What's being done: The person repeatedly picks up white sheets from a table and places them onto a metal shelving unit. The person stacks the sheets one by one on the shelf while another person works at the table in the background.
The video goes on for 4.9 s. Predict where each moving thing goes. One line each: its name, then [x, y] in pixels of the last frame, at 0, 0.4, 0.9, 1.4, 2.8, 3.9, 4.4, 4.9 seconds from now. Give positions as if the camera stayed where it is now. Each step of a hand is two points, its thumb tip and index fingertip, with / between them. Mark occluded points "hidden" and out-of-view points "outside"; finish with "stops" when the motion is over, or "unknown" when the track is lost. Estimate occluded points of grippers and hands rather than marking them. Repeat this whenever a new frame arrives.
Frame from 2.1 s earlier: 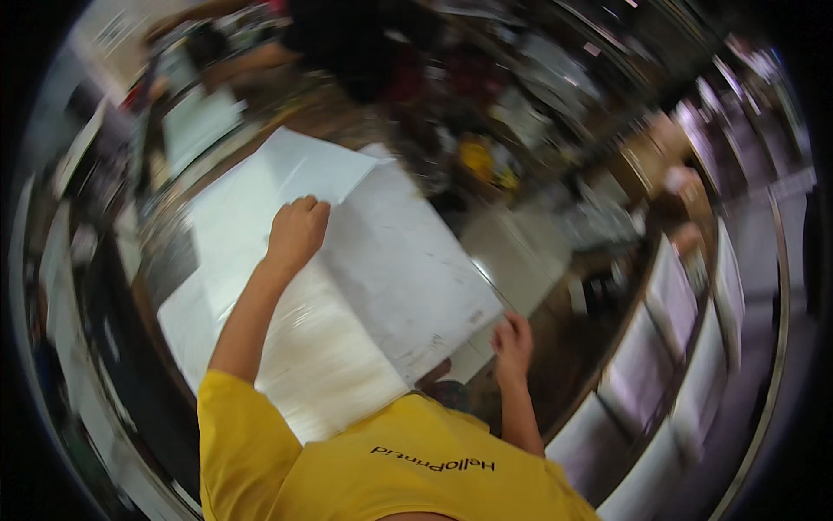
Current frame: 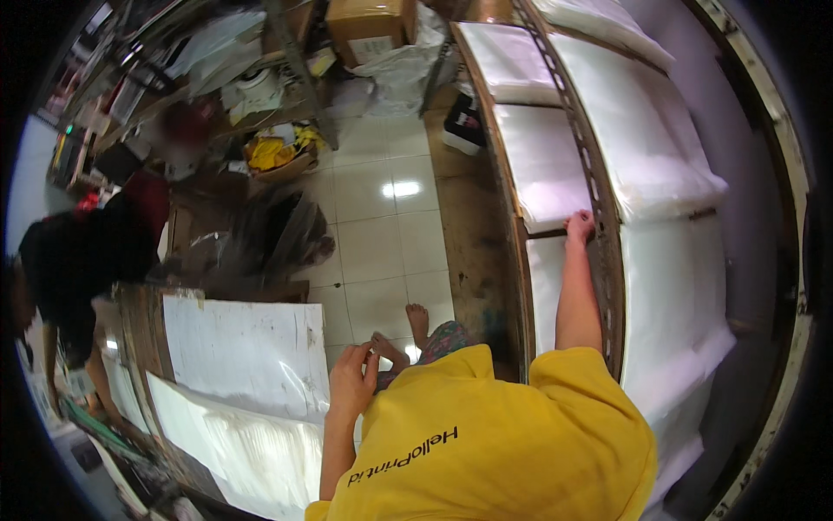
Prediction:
translucent white plastic sheet: [544, 163] [557, 185] stops
translucent white plastic sheet: hidden hidden [133, 425] [133, 425] [133, 425] [170, 400] [339, 348] [469, 360]
left hand: [374, 357]/[372, 346] [310, 394]/[304, 384] [225, 478]/[221, 473] [246, 471]/[237, 467] [227, 476]/[224, 468] [193, 429]/[193, 426] [388, 415]/[382, 416] [434, 452]/[430, 448]
right hand: [578, 215]/[580, 213] [560, 210]/[562, 207] [441, 291]/[440, 284] [443, 343]/[444, 341] [427, 346]/[430, 339] [410, 349]/[410, 346] [396, 398]/[403, 391] [504, 325]/[510, 314]

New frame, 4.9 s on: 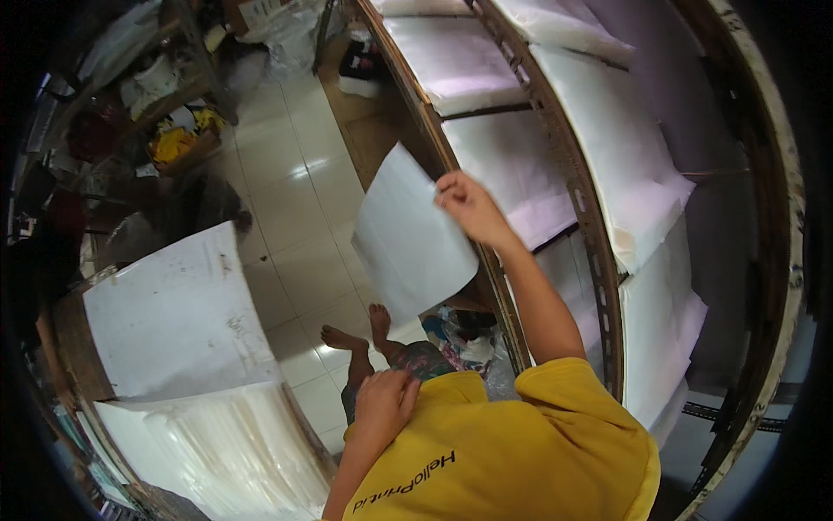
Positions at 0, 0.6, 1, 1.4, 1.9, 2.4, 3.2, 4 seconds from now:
translucent white plastic sheet: [410, 237] [536, 161] [517, 185] [519, 186] [511, 180] stops
translucent white plastic sheet: hidden hidden hidden hidden hidden outside [128, 478] [435, 452]
left hand: [416, 383]/[409, 379] [411, 395]/[402, 399] [409, 400]/[399, 406] [407, 398]/[398, 403] [410, 401]/[402, 402] [264, 493]/[252, 491] [160, 494]/[154, 490] [454, 442]/[454, 431]
right hand: [438, 200]/[441, 189] [610, 207]/[609, 209] [616, 200]/[617, 203] [621, 200]/[621, 203] [603, 190]/[602, 192] [506, 198]/[501, 194] [407, 359]/[401, 350] [460, 343]/[464, 330]

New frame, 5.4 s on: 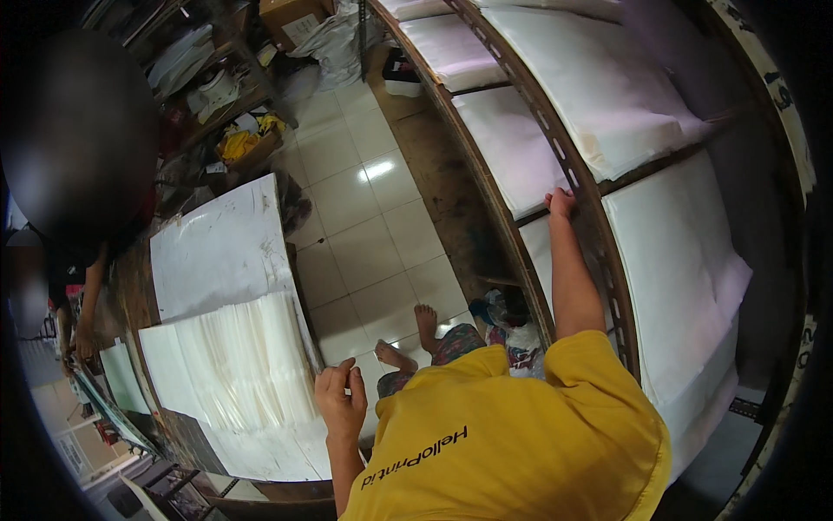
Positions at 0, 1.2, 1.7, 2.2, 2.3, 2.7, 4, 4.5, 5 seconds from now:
translucent white plastic sheet: [512, 146] [523, 171] stops
translucent white plastic sheet: hidden [145, 398] [148, 380] [294, 372] [343, 380] [482, 360] [590, 276] [585, 285] [585, 285]
left hand: [353, 370]/[353, 363] [193, 426]/[173, 423] [171, 411]/[171, 409] [374, 423]/[376, 414] [414, 440]/[416, 427] [330, 439]/[329, 435] [293, 441]/[286, 445] [308, 444]/[306, 441] [249, 449]/[244, 444]
right hand: [554, 186]/[557, 187] [440, 316]/[442, 312] [448, 341]/[447, 341] [383, 390]/[393, 375] [431, 383]/[441, 372] [509, 339]/[515, 325] [684, 283]/[683, 284] [646, 290]/[651, 282] [474, 313]/[473, 307]

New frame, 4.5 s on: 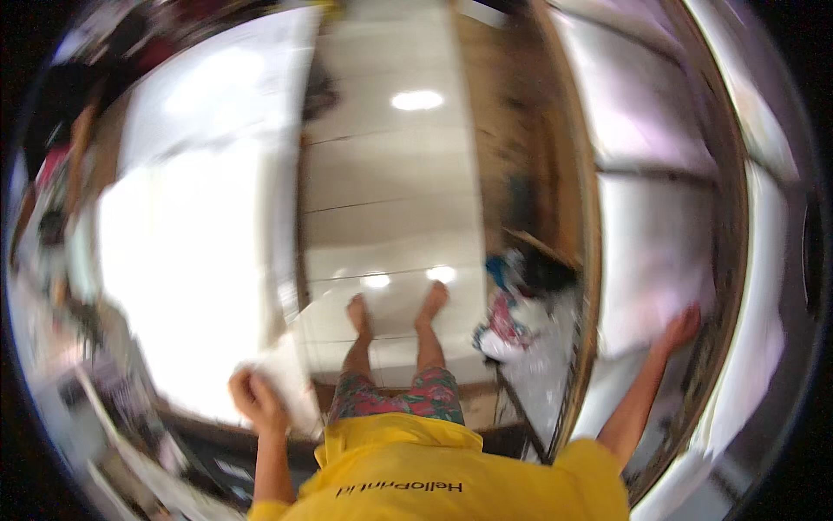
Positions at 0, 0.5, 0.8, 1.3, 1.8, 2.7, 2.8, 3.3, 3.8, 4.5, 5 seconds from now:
translucent white plastic sheet: hidden hidden hidden [52, 344] hidden [640, 272] [641, 250] [643, 275] [647, 295] stops
left hand: [253, 378]/[252, 373] [179, 368]/[174, 359] [135, 332]/[115, 325] [115, 309]/[114, 305] [350, 460]/[350, 458] [261, 367]/[265, 372] [263, 365]/[265, 372] [261, 359]/[263, 368] [266, 364]/[269, 370] [176, 360]/[179, 356] [117, 343]/[111, 339]
right hand: [688, 308]/[693, 303] [524, 260]/[523, 252] [501, 261]/[498, 255] [439, 356]/[439, 341] [399, 428]/[420, 417] [646, 285]/[647, 284] [647, 292]/[643, 292] [644, 306]/[637, 307] [645, 311]/[644, 315] [447, 329]/[451, 328] [440, 338]/[444, 335]

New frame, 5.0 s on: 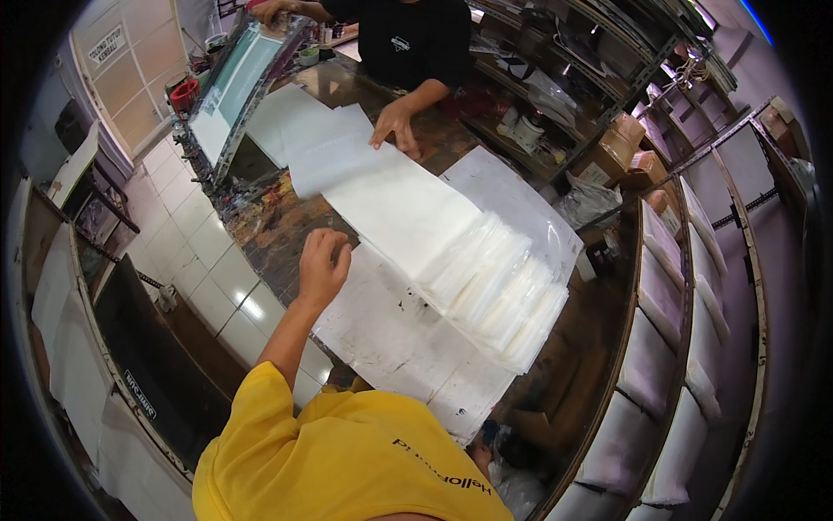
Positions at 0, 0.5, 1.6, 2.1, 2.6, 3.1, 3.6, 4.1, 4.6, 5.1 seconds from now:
translucent white plastic sheet: [336, 150] [368, 170] [574, 483] [591, 501] outside outside outside stops
translucent white plastic sheet: hidden hidden hidden hidden hidden hidden hidden [356, 167] [356, 167] [436, 225]
left hand: [344, 247]/[342, 237] [334, 220]/[331, 218] [456, 415]/[462, 413] [426, 380]/[422, 371] [403, 367]/[403, 350] [414, 372]/[409, 361] [443, 403]/[454, 397] [413, 354]/[419, 346] [329, 242]/[328, 221] [407, 273]/[406, 270]
right hand: [475, 440]/[475, 440] [476, 454]/[466, 459] [547, 495]/[551, 494] outside outside outside outside [469, 452]/[467, 453] [481, 445]/[480, 448] [495, 448]/[493, 444]

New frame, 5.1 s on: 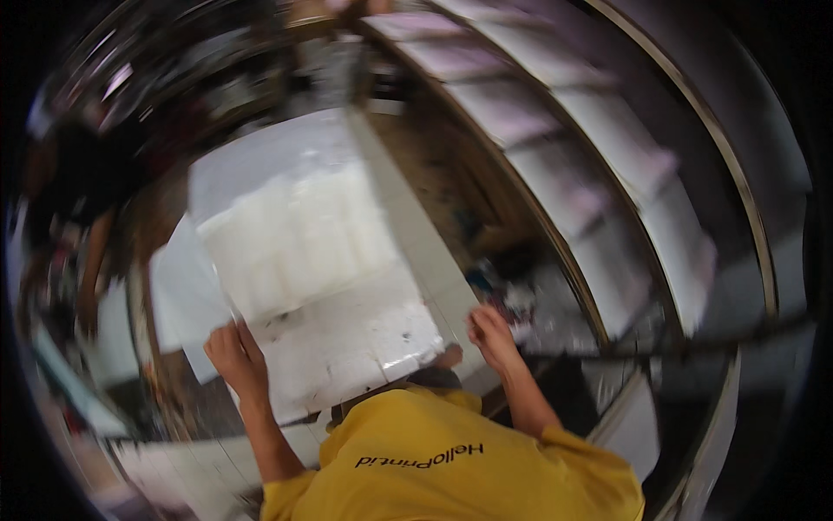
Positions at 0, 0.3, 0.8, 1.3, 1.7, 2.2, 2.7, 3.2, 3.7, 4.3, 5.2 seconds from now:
translucent white plastic sheet: [189, 297] [452, 280] [551, 311] [605, 262] [607, 279] [608, 284] stops
left hand: [241, 325]/[237, 325] [444, 334]/[444, 331] [511, 379]/[513, 365] [427, 318]/[423, 317] [419, 327]/[413, 332] [415, 322]/[406, 330] [412, 324]/[407, 329] [410, 354]/[409, 352] [246, 394]/[233, 385] [254, 391]/[238, 380] [251, 389]/[237, 380]
right hand: [475, 315]/[471, 314] [499, 323]/[501, 310] [545, 333]/[548, 326] [604, 263]/[603, 257] [630, 317]/[632, 320] [632, 323]/[634, 325] [631, 317]/[637, 317] [520, 347]/[519, 351] [452, 360]/[453, 359] [437, 391]/[438, 389] [440, 382]/[440, 380]

